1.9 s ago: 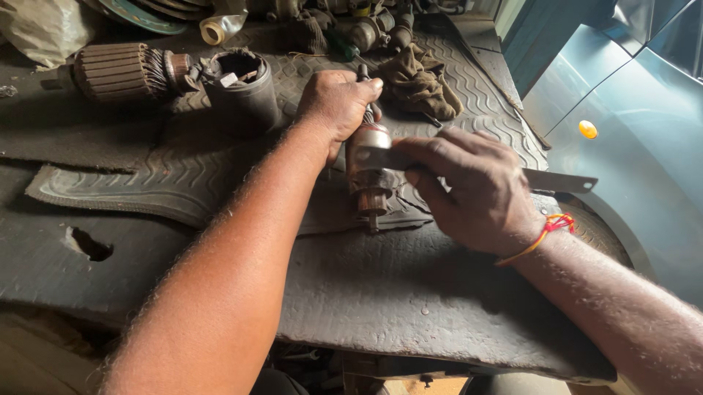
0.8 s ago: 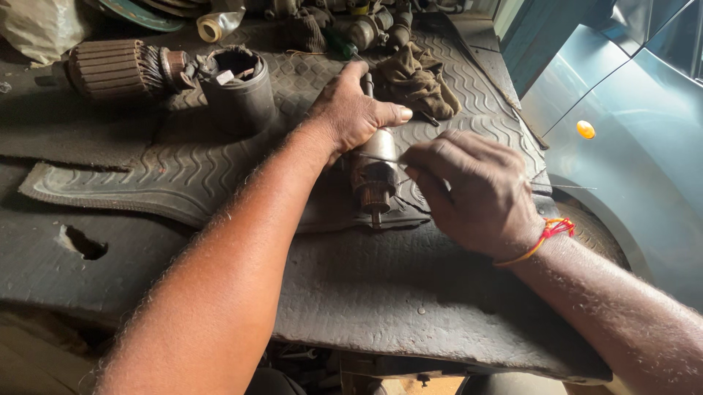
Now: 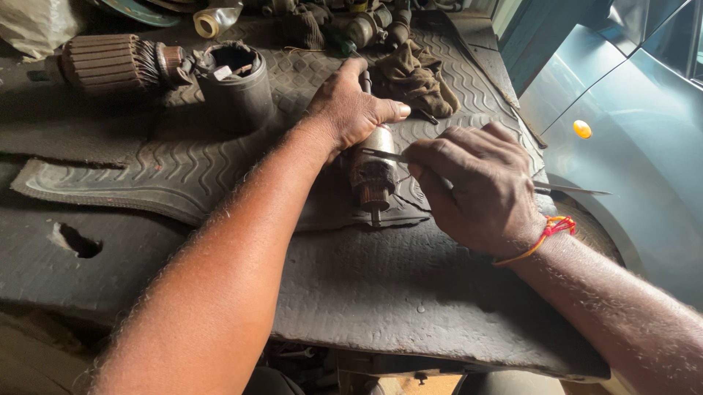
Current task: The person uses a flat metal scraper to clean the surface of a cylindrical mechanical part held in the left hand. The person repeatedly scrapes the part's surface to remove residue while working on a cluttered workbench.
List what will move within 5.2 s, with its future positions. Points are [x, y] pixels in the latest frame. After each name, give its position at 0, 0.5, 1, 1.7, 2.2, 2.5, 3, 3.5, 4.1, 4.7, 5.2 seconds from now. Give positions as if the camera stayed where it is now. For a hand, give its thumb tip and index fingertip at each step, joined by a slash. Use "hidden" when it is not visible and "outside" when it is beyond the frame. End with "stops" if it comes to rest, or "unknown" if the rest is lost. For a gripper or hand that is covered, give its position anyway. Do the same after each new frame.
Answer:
small silver motor armature: [373, 153] [374, 153] [369, 152] [352, 147] [352, 147] [352, 146] [355, 148] [355, 149] [359, 142] stops
flat metal scraper blade: [484, 173] [485, 174] [481, 172] [459, 181] [462, 182] [465, 182] [465, 177] [465, 177] [473, 160] [463, 163] [470, 179]
left hand: [405, 117]/[365, 63] [405, 117]/[365, 63] [404, 111]/[369, 63] [374, 73]/[366, 86] [379, 75]/[366, 89] [381, 76]/[368, 90] [383, 79]/[367, 93] [383, 79]/[366, 91] [380, 59]/[367, 70] [375, 68]/[362, 77] [377, 68]/[365, 77]
right hand: [413, 165]/[408, 161] [414, 163]/[418, 158] [416, 161]/[420, 156] [397, 193]/[394, 187] [397, 191]/[398, 182] [400, 180]/[400, 174] [400, 175]/[400, 172] [399, 171]/[401, 163] [416, 155]/[419, 146] [412, 158]/[402, 149] [403, 194]/[382, 184]

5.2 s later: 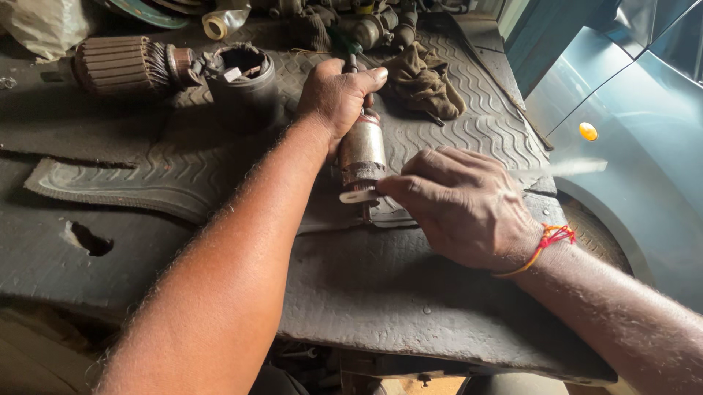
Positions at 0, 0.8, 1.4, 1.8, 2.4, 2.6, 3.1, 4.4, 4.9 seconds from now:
left hand: [383, 73]/[372, 81] [382, 79]/[365, 85] [383, 78]/[367, 86] [370, 59]/[369, 73] [367, 61]/[370, 77] [369, 67]/[369, 80] [371, 67]/[370, 79] [371, 54]/[375, 69] [365, 59]/[372, 74]
right hand: [408, 195]/[388, 186] [405, 196]/[387, 188] [410, 176]/[401, 164] [415, 165]/[409, 149] [393, 194]/[389, 186] [397, 192]/[393, 180] [400, 187]/[396, 174] [400, 192]/[397, 185] [397, 190]/[407, 184]

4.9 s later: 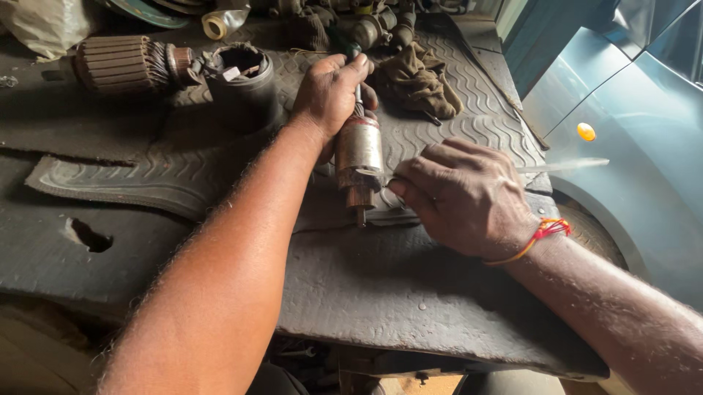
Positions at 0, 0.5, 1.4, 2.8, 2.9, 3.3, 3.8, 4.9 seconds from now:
flat metal scraper blade: [481, 170] [480, 175] [479, 178] [472, 181] [470, 181] [468, 175] stops
left hand: [365, 55]/[372, 71] [378, 66]/[372, 76] [375, 67]/[370, 78] stops
right hand: [397, 185]/[406, 179] [397, 183]/[413, 180] [399, 181]/[410, 177] [392, 188]/[411, 183] [389, 191]/[412, 189] [397, 181]/[396, 161] [395, 184]/[399, 173] [399, 172]/[413, 179]

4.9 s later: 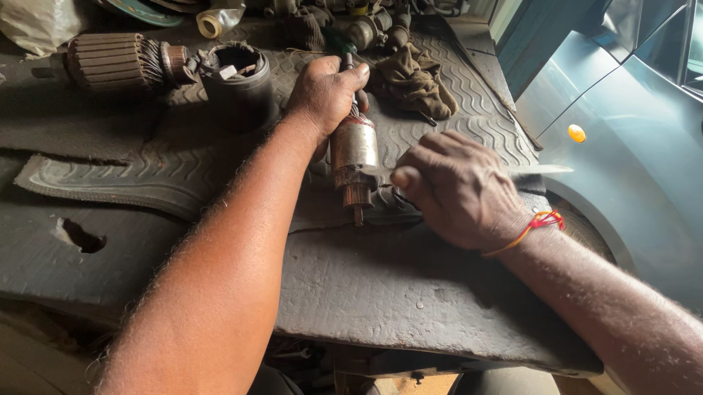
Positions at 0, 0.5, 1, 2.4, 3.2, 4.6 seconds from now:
flat metal scraper blade: [465, 171] [463, 171] [465, 170] [458, 169] [470, 170] [482, 169]
right hand: [397, 171]/[410, 178] [399, 174]/[407, 171] [397, 170]/[407, 174] [396, 177]/[403, 174] [394, 172]/[410, 173] [407, 156]/[418, 159]

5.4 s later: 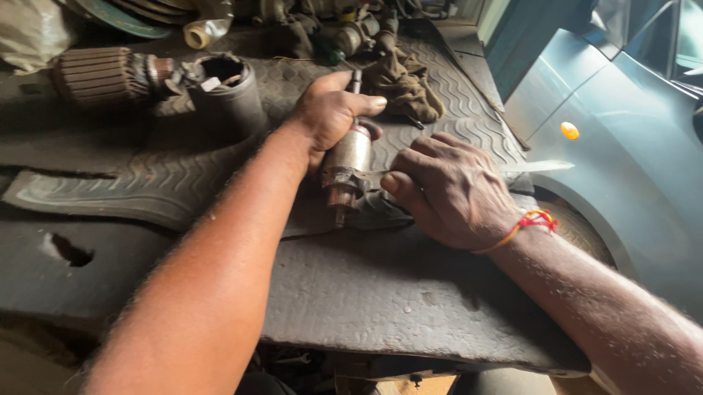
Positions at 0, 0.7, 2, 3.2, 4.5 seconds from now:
small silver motor armature: [347, 156] [349, 157] [355, 158] [355, 160] [364, 162]
left hand: [382, 100]/[383, 93] [381, 89]/[380, 94] [377, 81]/[376, 96] [381, 65]/[381, 97] [394, 55]/[394, 98]
right hand: [389, 181]/[403, 182] [386, 180]/[403, 177] [384, 186]/[388, 182] [387, 169]/[395, 173] [398, 159]/[410, 166]

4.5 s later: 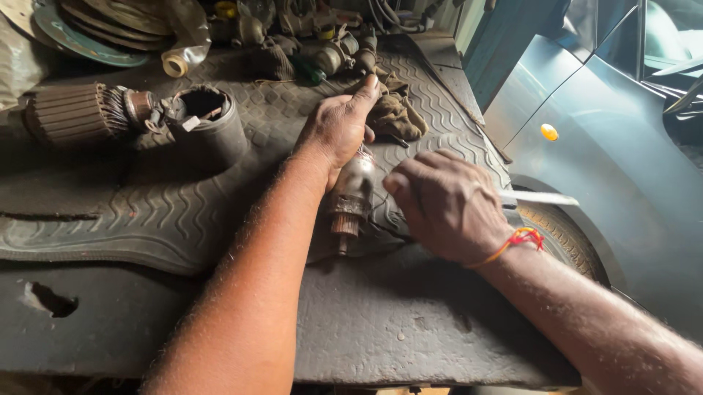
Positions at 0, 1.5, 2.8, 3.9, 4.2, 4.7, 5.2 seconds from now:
flat metal scraper blade: [462, 191] [454, 187] [443, 189] [446, 191] [442, 192] [451, 191] [450, 191]
left hand: [378, 77]/[379, 116] [372, 73]/[375, 106] [370, 83]/[372, 112] [375, 110]/[369, 109] stops
right hand: [390, 183]/[402, 188] [379, 192]/[395, 199] [373, 194]/[389, 198] [376, 201]/[394, 200] [372, 199]/[388, 201] [374, 193]/[395, 199] [377, 194]/[395, 198]

